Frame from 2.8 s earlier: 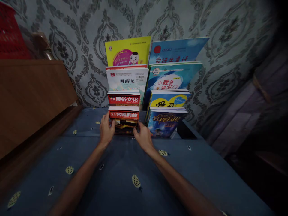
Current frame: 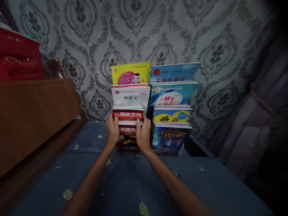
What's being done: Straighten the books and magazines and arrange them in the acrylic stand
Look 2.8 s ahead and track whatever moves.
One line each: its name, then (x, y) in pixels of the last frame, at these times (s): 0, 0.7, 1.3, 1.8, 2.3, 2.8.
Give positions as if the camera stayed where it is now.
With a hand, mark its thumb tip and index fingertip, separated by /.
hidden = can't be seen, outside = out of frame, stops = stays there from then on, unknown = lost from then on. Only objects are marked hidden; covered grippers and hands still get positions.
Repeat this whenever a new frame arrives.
left hand: (116, 118)/(116, 111) (113, 113)/(116, 112) (114, 128)/(114, 122) (115, 129)/(117, 124) (113, 126)/(116, 123) (112, 127)/(113, 119)
right hand: (139, 121)/(141, 112) (139, 118)/(140, 112) (140, 128)/(143, 119) (139, 133)/(140, 125) (142, 126)/(139, 120) (141, 127)/(141, 120)

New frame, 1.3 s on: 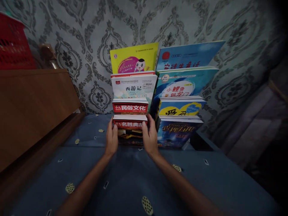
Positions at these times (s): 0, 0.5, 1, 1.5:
right hand: (144, 122)/(146, 113) (142, 128)/(143, 119) (146, 121)/(142, 113) (145, 121)/(144, 114)

